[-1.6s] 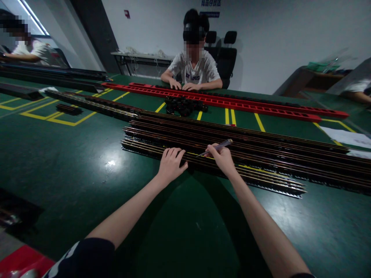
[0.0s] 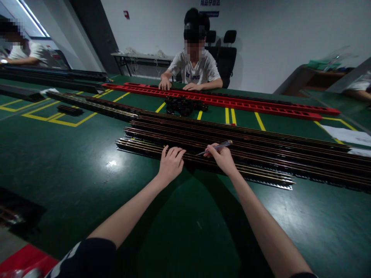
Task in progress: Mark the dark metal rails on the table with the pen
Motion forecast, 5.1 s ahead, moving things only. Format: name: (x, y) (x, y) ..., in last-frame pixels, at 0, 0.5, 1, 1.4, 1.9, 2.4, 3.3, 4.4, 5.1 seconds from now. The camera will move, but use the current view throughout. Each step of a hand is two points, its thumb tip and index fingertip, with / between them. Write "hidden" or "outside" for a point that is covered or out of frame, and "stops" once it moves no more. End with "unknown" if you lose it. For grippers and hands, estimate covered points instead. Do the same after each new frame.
bundle of dark metal rails: (197, 160) (195, 159) (194, 158) (194, 158) (193, 158) (193, 159) (191, 158) (186, 157) (184, 157)
left hand: (181, 158)/(187, 152) (178, 157)/(185, 151) (177, 158)/(185, 150) (177, 158)/(187, 151) (189, 161)/(186, 152) (187, 159)/(185, 152) (184, 158)/(185, 151) (178, 157)/(183, 149) (187, 160)/(187, 151)
right hand: (207, 145)/(205, 152) (209, 144)/(207, 151) (212, 142)/(210, 150) (209, 144)/(208, 151) (209, 145)/(207, 150) (207, 145)/(206, 151) (213, 143)/(213, 151) (209, 146)/(208, 152) (208, 146)/(207, 151)

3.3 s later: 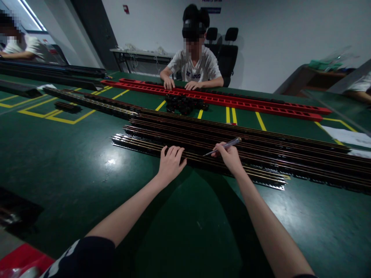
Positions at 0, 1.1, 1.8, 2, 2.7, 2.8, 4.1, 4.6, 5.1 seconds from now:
bundle of dark metal rails: (191, 158) (186, 156) (185, 157) (185, 157) (182, 156) (181, 156) (176, 153) stops

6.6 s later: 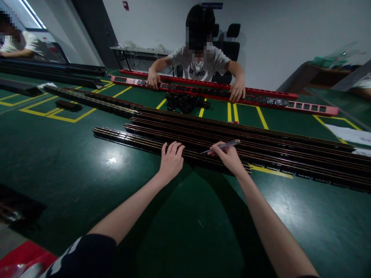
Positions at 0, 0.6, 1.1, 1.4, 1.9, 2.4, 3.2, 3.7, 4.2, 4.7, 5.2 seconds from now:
gray pen: (223, 147) (223, 147) (223, 147) (223, 147) (227, 146) (232, 145) (224, 145) (223, 146) (222, 145) (219, 148) (223, 147)
bundle of dark metal rails: (169, 150) (169, 150) (169, 150) (169, 150) (168, 149) (167, 149) (161, 147) (159, 147) (158, 147) (155, 146) (154, 146)
left hand: (180, 155)/(185, 147) (190, 159)/(188, 148) (189, 158)/(187, 149) (189, 158)/(187, 149) (189, 158)/(187, 149) (188, 157)/(186, 149) (182, 156)/(185, 148) (189, 160)/(187, 149) (190, 159)/(186, 150) (186, 158)/(185, 148) (184, 156)/(185, 149)
right hand: (211, 145)/(210, 150) (212, 144)/(210, 150) (211, 144)/(210, 150) (212, 144)/(210, 150) (216, 142)/(215, 150) (223, 143)/(222, 149) (214, 143)/(212, 150) (211, 144)/(210, 149) (211, 144)/(209, 149) (208, 146)/(206, 150) (213, 143)/(211, 150)

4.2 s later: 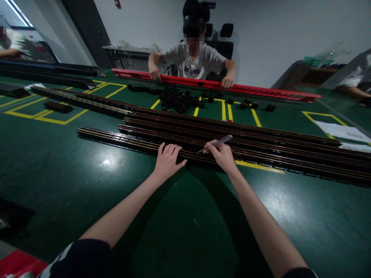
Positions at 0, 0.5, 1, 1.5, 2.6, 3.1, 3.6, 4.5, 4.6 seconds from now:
gray pen: (216, 144) (213, 146) (218, 145) (221, 144) (217, 145) (222, 145) (222, 145) (227, 143) (226, 144)
bundle of dark metal rails: (153, 148) (149, 146) (149, 146) (148, 146) (144, 144) stops
right hand: (206, 142)/(204, 148) (203, 144)/(201, 149) (208, 141)/(206, 148) (212, 140)/(210, 147) (206, 142)/(205, 148) (212, 140)/(211, 148) (214, 142)/(211, 148) (219, 141)/(217, 148) (218, 141)/(216, 148)

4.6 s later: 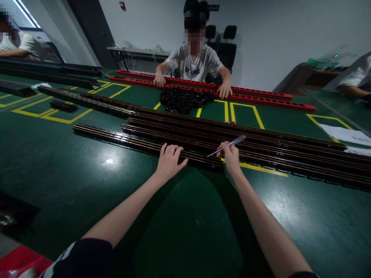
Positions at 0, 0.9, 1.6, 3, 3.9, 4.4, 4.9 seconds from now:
gray pen: (228, 146) (222, 147) (230, 147) (228, 169) (201, 169) (233, 172) (229, 170)
bundle of dark metal rails: (147, 144) (141, 143) (141, 143) (134, 144) (132, 154) (156, 155) (175, 158)
left hand: (186, 158)/(183, 150) (179, 155)/(184, 149) (179, 155)/(183, 149) (184, 159)/(184, 150) (185, 167)/(190, 156) (179, 161)/(185, 153) (181, 161)/(184, 150)
right hand: (221, 143)/(219, 150) (212, 144)/(210, 151) (221, 143)/(220, 150) (222, 162)/(219, 158) (194, 173)/(197, 169) (222, 176)/(226, 172) (222, 176)/(222, 170)

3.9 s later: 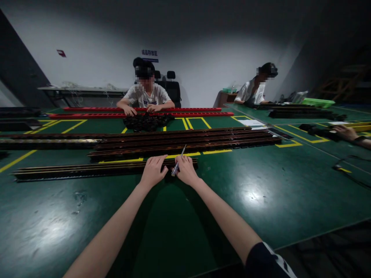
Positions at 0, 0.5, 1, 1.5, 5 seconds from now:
gray pen: (178, 162) (200, 156) (197, 157) (197, 155) hidden
bundle of dark metal rails: (113, 168) (137, 164) (154, 163) (157, 162) (173, 158)
right hand: (174, 167)/(175, 164) (194, 162)/(196, 158) (195, 163)/(193, 158) (188, 161)/(194, 157) unknown

